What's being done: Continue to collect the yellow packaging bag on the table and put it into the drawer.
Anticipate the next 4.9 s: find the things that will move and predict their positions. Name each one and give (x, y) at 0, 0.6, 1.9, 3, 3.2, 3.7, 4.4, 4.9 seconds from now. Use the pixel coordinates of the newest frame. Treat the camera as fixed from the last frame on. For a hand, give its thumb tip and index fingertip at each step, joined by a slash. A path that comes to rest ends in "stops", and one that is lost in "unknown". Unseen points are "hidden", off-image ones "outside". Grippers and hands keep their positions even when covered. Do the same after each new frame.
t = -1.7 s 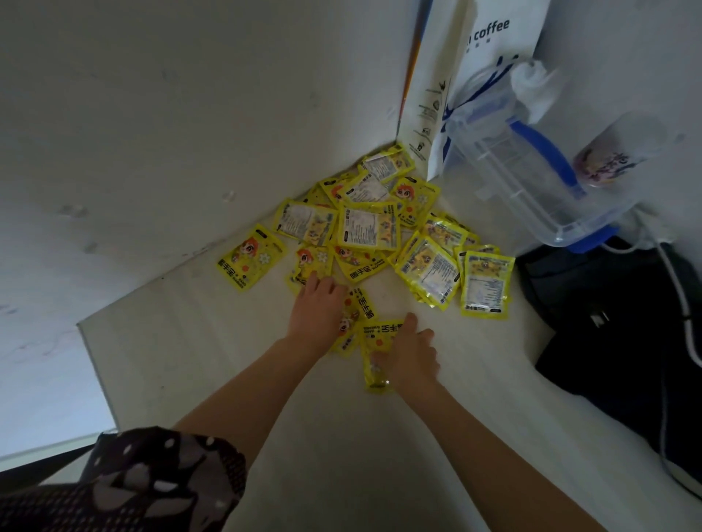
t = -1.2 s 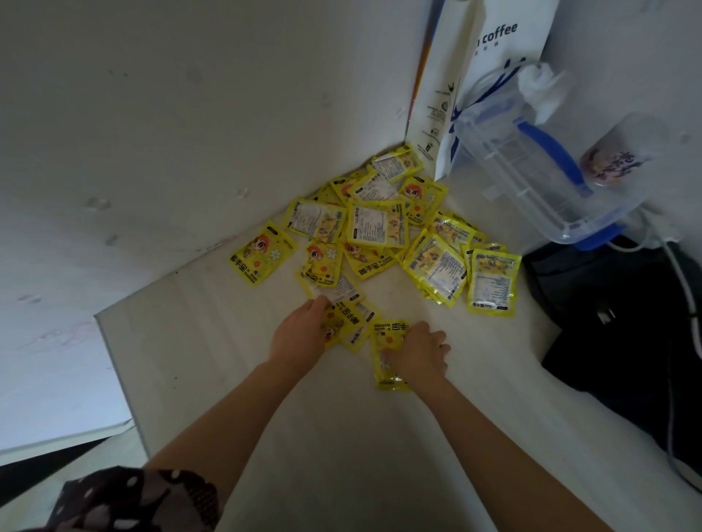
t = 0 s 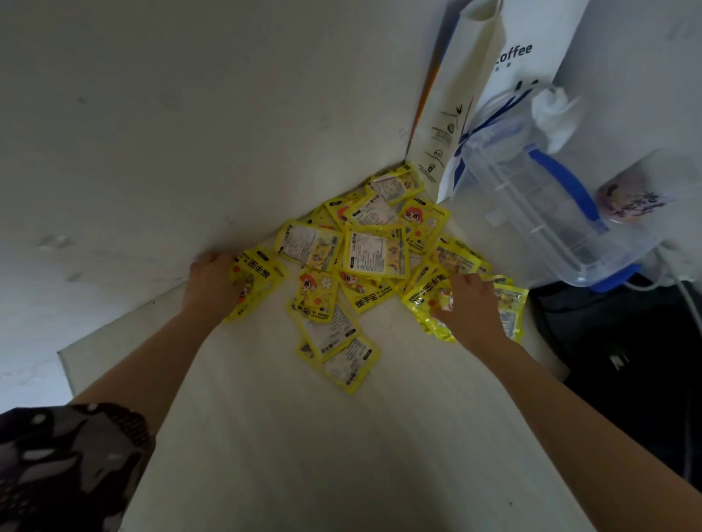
bunch of yellow packets: (252, 280) (251, 299) (310, 288) (322, 420) (327, 471) outside outside outside
bunch of yellow packets: (434, 301) (427, 310) (429, 301) (446, 389) (453, 437) outside outside outside
left hand: (241, 283)/(231, 266) (251, 304)/(226, 276) (320, 286)/(313, 279) (328, 408)/(319, 394) (336, 456)/(326, 436) outside outside outside
right hand: (432, 310)/(450, 285) (436, 321)/(436, 293) (437, 300)/(442, 284) (461, 394)/(458, 380) (468, 448)/(466, 437) outside outside outside

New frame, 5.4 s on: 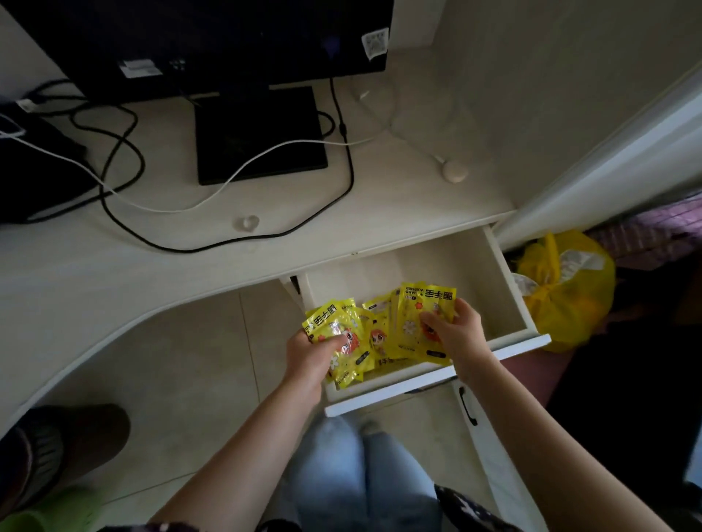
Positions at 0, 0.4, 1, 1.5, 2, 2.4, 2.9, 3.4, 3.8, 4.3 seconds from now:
bunch of yellow packets: (340, 340) (381, 327) (426, 319) (434, 320) (434, 320) (434, 320) hidden hidden hidden hidden
bunch of yellow packets: (423, 322) (452, 308) (464, 314) (473, 309) (464, 301) (464, 301) hidden hidden hidden hidden
left hand: (350, 339)/(339, 329) (389, 326)/(372, 323) (429, 315)/(396, 316) (414, 329)/(404, 318) (351, 390)/(349, 381) (273, 512)/(267, 497) outside outside outside outside
right hand: (423, 314)/(430, 306) (455, 296)/(460, 288) (475, 304)/(477, 290) (482, 303)/(480, 286) (416, 334)/(400, 317) (325, 425)/(309, 409) (160, 530)/(148, 512) outside outside outside

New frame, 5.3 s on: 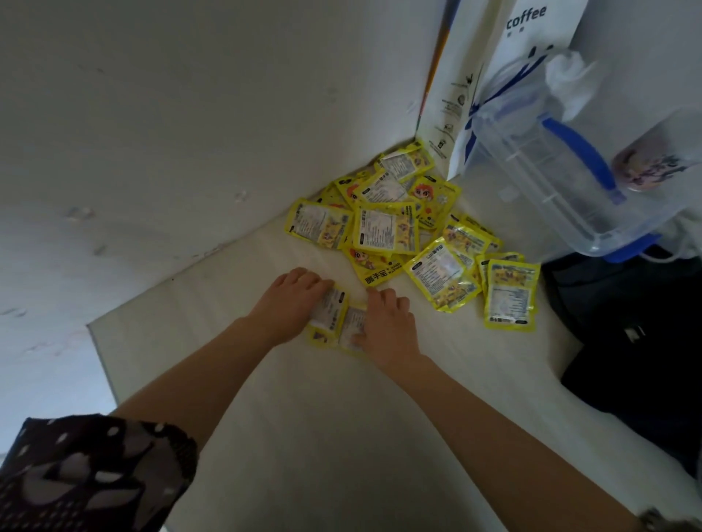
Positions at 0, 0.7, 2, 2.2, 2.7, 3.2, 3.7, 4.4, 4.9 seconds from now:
bunch of yellow packets: (325, 309) (302, 317) (325, 228) (324, 234) (312, 246) (371, 213) (380, 222) (365, 265) (355, 397)
bunch of yellow packets: (355, 329) (368, 327) (373, 233) (370, 239) (380, 248) (432, 271) (440, 278) (462, 287) (470, 383)
left hand: (308, 305)/(330, 274) (303, 324)/(301, 295) (319, 229)/(330, 199) (313, 236)/(321, 206) (307, 251)/(309, 216) (373, 222)/(361, 206) (392, 228)/(375, 208) (383, 261)/(374, 248) (361, 394)/(356, 378)
right hand: (350, 337)/(371, 292) (384, 338)/(381, 315) (390, 226)/(386, 214) (387, 235)/(374, 219) (392, 245)/(383, 234) (440, 278)/(447, 256) (454, 280)/(458, 263) (467, 294)/(472, 278) (475, 388)/(474, 366)

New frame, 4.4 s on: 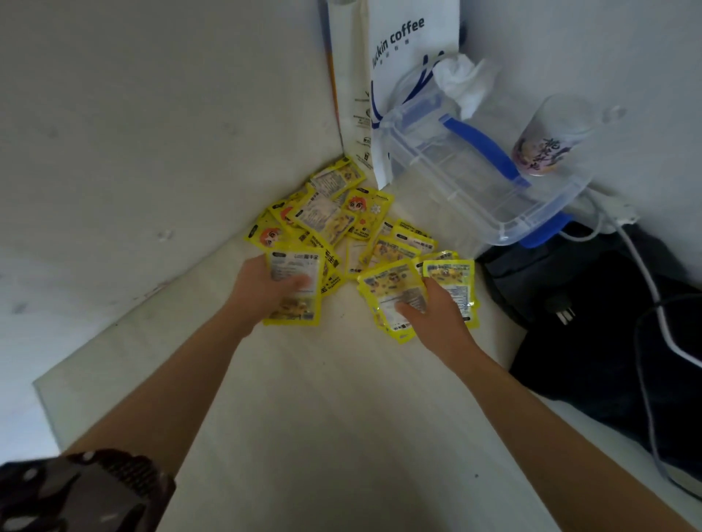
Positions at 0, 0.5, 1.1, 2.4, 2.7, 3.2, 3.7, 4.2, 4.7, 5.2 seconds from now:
bunch of yellow packets: (293, 286) (287, 424) outside outside outside outside outside outside outside outside
bunch of yellow packets: (395, 294) (404, 387) outside outside outside outside outside outside outside outside
left hand: (309, 280)/(301, 268) (290, 419)/(289, 402) outside outside outside outside outside outside outside outside
right hand: (397, 301)/(403, 284) (405, 397)/(404, 373) outside outside outside outside outside outside outside outside

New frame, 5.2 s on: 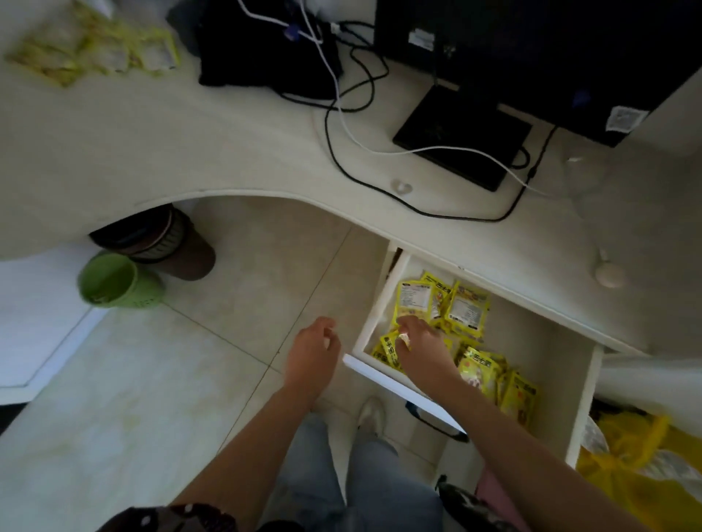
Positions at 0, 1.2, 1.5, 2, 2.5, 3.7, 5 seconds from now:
bunch of yellow packets: (110, 53) (110, 53) (110, 53) (110, 53) (110, 53) (104, 70) (117, 49)
bunch of yellow packets: (156, 52) (156, 52) (156, 52) (156, 52) (156, 52) (150, 74) (154, 63)
left hand: (332, 333)/(335, 324) (53, 249)/(57, 243) (48, 186)/(51, 182) (48, 107)/(52, 104) (68, 63)/(70, 61) (91, 75)/(90, 69) (109, 52)/(109, 49)
right hand: (401, 338)/(396, 320) (127, 210)/(131, 201) (109, 143)/(111, 136) (115, 80)/(118, 77) (131, 52)/(141, 47) (142, 69)/(159, 58) (146, 61)/(162, 48)

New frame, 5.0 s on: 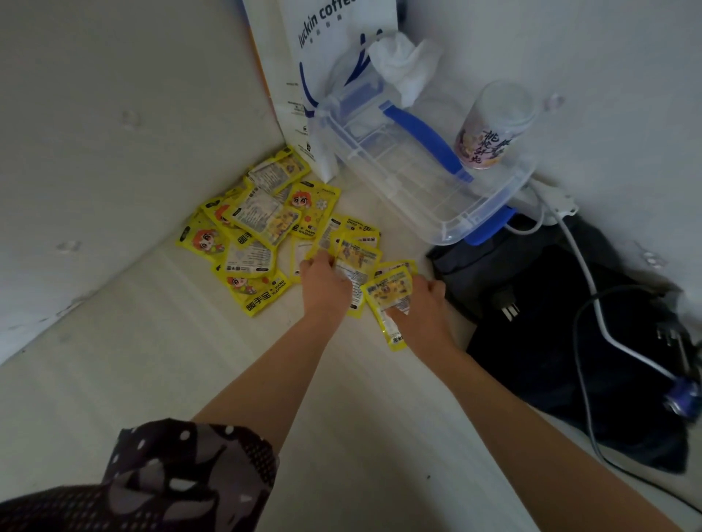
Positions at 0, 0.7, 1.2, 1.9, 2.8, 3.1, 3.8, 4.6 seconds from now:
bunch of yellow packets: (349, 274) (302, 266) (302, 236) (310, 246) (307, 300) (297, 328) (294, 465) outside
bunch of yellow packets: (393, 302) (391, 303) (370, 260) (369, 258) (390, 303) (399, 329) (416, 511) outside
single yellow packet: hidden hidden hidden hidden (331, 293) (317, 301) (302, 326) (302, 326)
left hand: (339, 281)/(335, 266) (297, 276)/(282, 249) (306, 242)/(301, 233) (312, 252)/(310, 244) (308, 308)/(302, 295) (298, 335)/(292, 324) (295, 467)/(297, 462) outside
right hand: (389, 309)/(410, 281) (383, 306)/(391, 294) (360, 256)/(369, 250) (361, 254)/(372, 250) (385, 303)/(393, 291) (394, 331)/(398, 317) (413, 511)/(426, 501) outside

